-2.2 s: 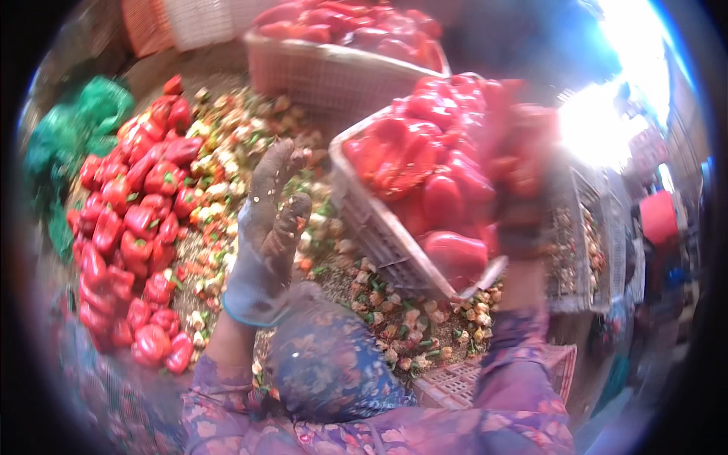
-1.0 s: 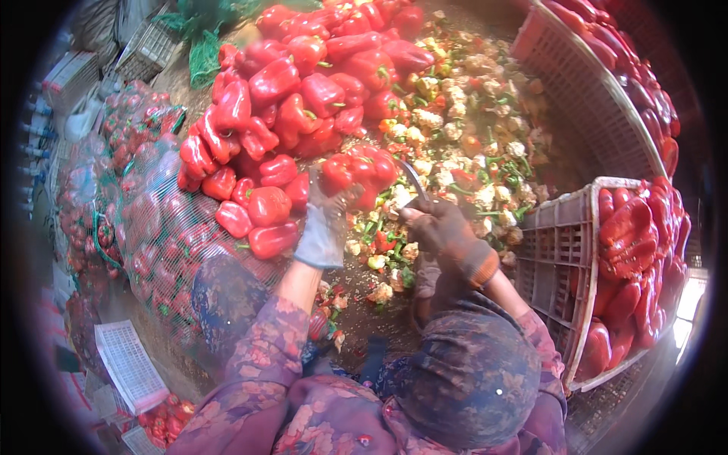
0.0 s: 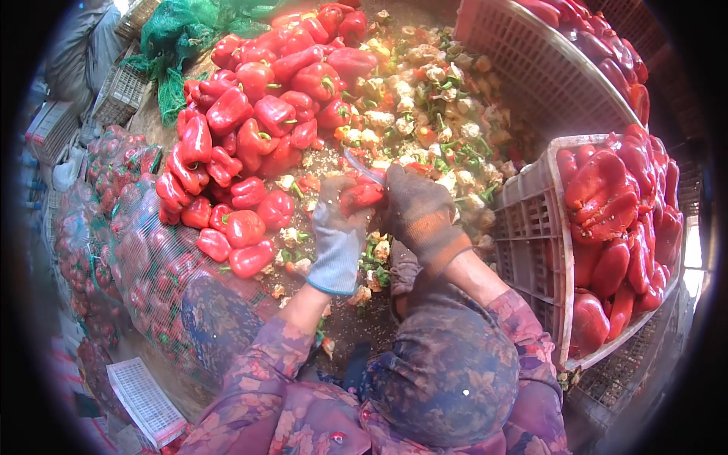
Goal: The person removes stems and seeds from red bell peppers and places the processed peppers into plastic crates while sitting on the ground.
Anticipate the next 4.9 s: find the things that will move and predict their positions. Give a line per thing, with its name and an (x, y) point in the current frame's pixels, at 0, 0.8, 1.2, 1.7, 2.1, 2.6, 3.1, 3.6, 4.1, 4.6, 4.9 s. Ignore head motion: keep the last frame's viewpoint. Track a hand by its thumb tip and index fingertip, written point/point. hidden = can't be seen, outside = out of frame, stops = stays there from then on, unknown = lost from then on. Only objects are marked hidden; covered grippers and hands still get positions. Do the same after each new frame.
curved knife: (364, 169) (399, 172) (433, 165) (450, 179) (398, 188) (410, 192) (403, 172) (547, 181) (666, 245) (609, 239) (551, 233)
red bell pepper: (363, 196) (368, 187) (368, 193) (333, 152) (357, 192) (361, 224) (377, 202) (461, 189) (647, 223) hidden hidden
round red bell pepper: (245, 227) (245, 227) (245, 227) (245, 227) (245, 227) (245, 227) (245, 227) (245, 227) (245, 227) (245, 227) (257, 220)
left hand: (370, 197)/(350, 179) (340, 194)/(335, 178) (340, 176)/(353, 166) (319, 149)/(325, 138) (342, 168)/(331, 158) (359, 202)/(358, 183) (366, 189)/(354, 170) (436, 164)/(459, 160) (334, 203)/(337, 199) (309, 239)/(318, 229) (264, 213)/(260, 208)
right hand: (381, 207)/(394, 185) (377, 204)/(373, 185) (401, 190)/(400, 182) (421, 199)/(414, 196) (408, 204)/(413, 192) (426, 206)/(434, 196) (399, 204)/(418, 172) (495, 226)/(501, 179) (662, 251)/(676, 248) (666, 262)/(676, 256) (636, 302)/(645, 284)

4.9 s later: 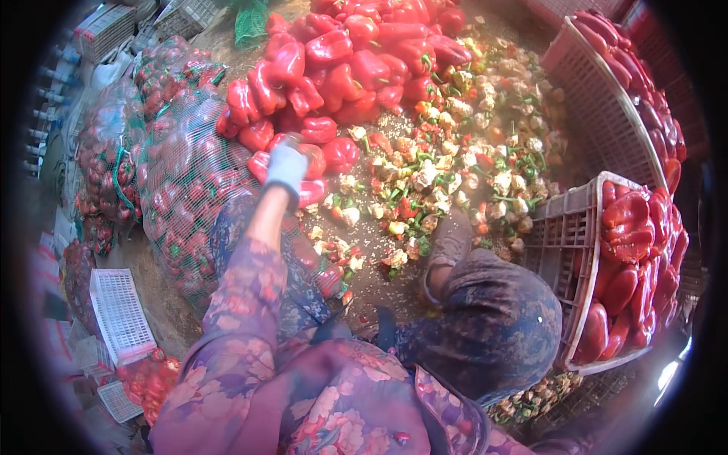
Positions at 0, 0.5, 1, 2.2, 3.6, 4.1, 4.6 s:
curved knife: (567, 241) (461, 198) (449, 140) (472, 156) hidden (479, 198) (483, 177)
round red bell pepper: (307, 160) (303, 157) (424, 159) (455, 170) (539, 182) (477, 196) (475, 193)
left hand: (304, 160)/(300, 154) (313, 167)/(297, 154) (414, 173)/(391, 138) (434, 171)/(423, 152) (478, 126)/(492, 127) (455, 156)/(464, 154) (450, 172)/(459, 172)
right hand: (636, 300)/(642, 291) (450, 202)/(444, 202) (437, 157)/(423, 146) (442, 183)/(451, 151) (616, 282)/(638, 274) (463, 207)/(487, 156) (464, 179)/(476, 162)

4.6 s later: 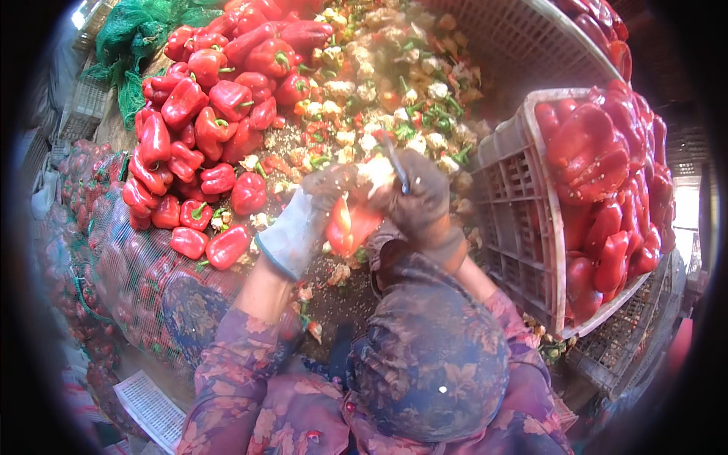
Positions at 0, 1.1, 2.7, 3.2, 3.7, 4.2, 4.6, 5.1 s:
curved knife: (397, 166) (409, 159) (602, 217) (456, 151) (306, 181) (320, 152) (384, 128) (403, 126)
round red bell pepper: (354, 220) (388, 209) hidden hidden hidden hidden hidden hidden
long red bell pepper: (229, 247) (229, 247) (231, 251) (242, 237) (263, 198) (291, 188) (328, 213) (332, 200)
left hand: (350, 180)/(367, 171) (360, 182)/(374, 171) (254, 233)/(261, 228) (213, 232)/(227, 237) (247, 184)/(251, 173) (295, 179)/(277, 153) (302, 179)/(316, 150) (312, 157)/(326, 147)
right hand: (374, 178)/(383, 152) (413, 174)/(388, 171) (596, 251)/(605, 250) (455, 197)/(451, 189) (319, 209)/(329, 200) (331, 192)/(332, 161) (361, 175)/(341, 160) (384, 179)/(398, 139)

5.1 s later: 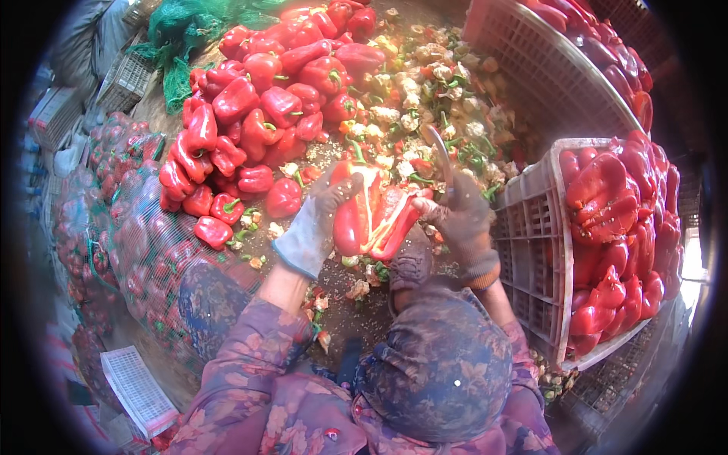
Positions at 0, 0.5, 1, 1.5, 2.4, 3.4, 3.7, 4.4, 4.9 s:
curved knife: (441, 157) (414, 184) (470, 155) (581, 314) hidden (453, 200) (444, 193) (371, 165) (358, 252)
long red bell pepper: (373, 214) (379, 254) (407, 169) (621, 309) hidden hidden hidden hidden hidden
red bell pepper: (213, 232) (213, 232) (213, 232) (213, 232) (219, 228) (211, 225) (234, 224) (323, 162) (313, 148)
left hand: (358, 173)/(369, 166) (378, 216)/(389, 205) (354, 156)/(379, 145) (424, 221)/(438, 205) (250, 192)/(237, 189) (226, 237)/(237, 227) (241, 242)/(245, 214) (340, 170)/(319, 127) (323, 145)/(302, 114)
right hand: (418, 203)/(435, 168) (386, 193)/(397, 162) (431, 200)/(433, 165) (576, 334)/(605, 312) (621, 282)/(626, 269) (437, 230)/(434, 232) (434, 227)/(427, 222) (366, 204)/(367, 193) (368, 253)/(379, 245)

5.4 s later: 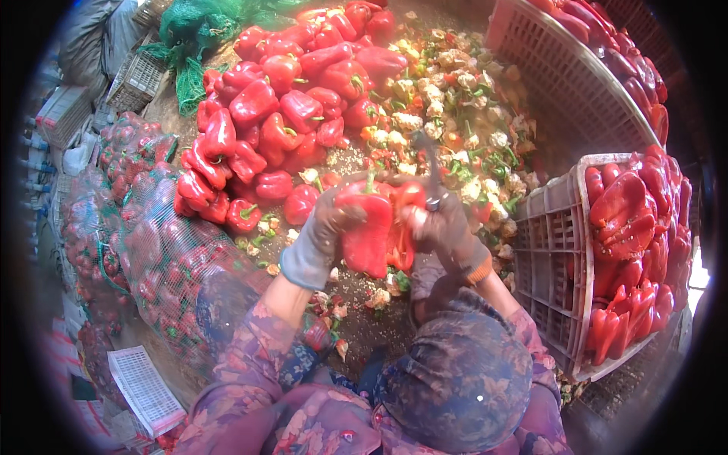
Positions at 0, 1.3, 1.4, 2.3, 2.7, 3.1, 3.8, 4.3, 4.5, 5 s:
curved knife: (432, 168) (414, 171) (405, 182) (472, 195) (452, 182) (436, 173) (411, 158) (384, 139) (431, 140) (411, 190)
red bell pepper: (379, 225) (408, 263) (390, 272) (448, 250) hidden (629, 373) hidden hidden hidden hidden
tapered red bell pepper: (218, 133) (218, 133) (218, 133) (218, 133) (218, 133) (218, 133) (212, 131) (341, 184) (361, 156) (369, 193)
left hand: (362, 208)/(386, 177) (400, 229)/(399, 214) (383, 238)/(384, 214) (387, 220)/(399, 189) (598, 318)/(637, 299) (614, 321)/(639, 287) (246, 138)/(209, 120) (342, 199)/(373, 164) (348, 184)/(317, 128) (385, 198)/(361, 149)
right hand: (403, 209)/(398, 177) (393, 220)/(398, 194) (388, 228)/(393, 196) (452, 252)/(451, 198) unknown

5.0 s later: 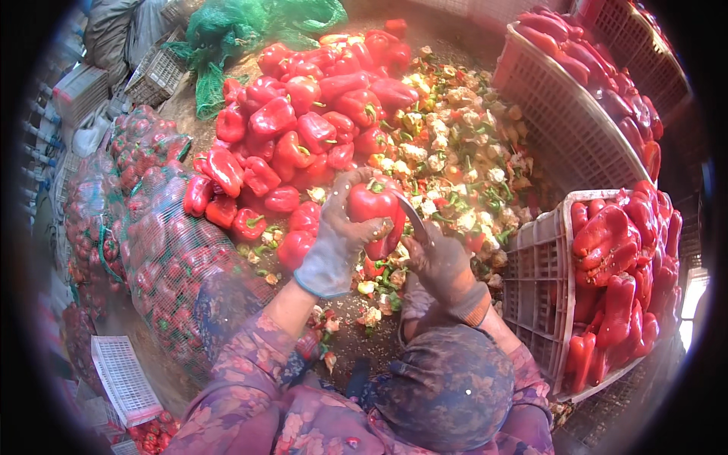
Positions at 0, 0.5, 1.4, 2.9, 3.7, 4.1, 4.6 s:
curved knife: (412, 216) (436, 182) (447, 188) (641, 323) (549, 264) (486, 230) (505, 224)
tapered red bell pepper: (377, 214) (388, 213) (398, 231) (493, 276) (463, 284) (442, 294) (459, 289)
left hand: (388, 220)/(371, 174) (404, 231)/(379, 189) (380, 175)/(412, 193) (472, 209)/(470, 203) (467, 260)/(478, 254) (454, 261)/(457, 267) (457, 261)/(459, 260)
right hand: (406, 245)/(412, 235) (406, 233)/(417, 199) (419, 227)/(419, 204) (620, 329)/(634, 335) (475, 260)/(488, 225) (446, 265)/(455, 237) (469, 236)/(461, 240)

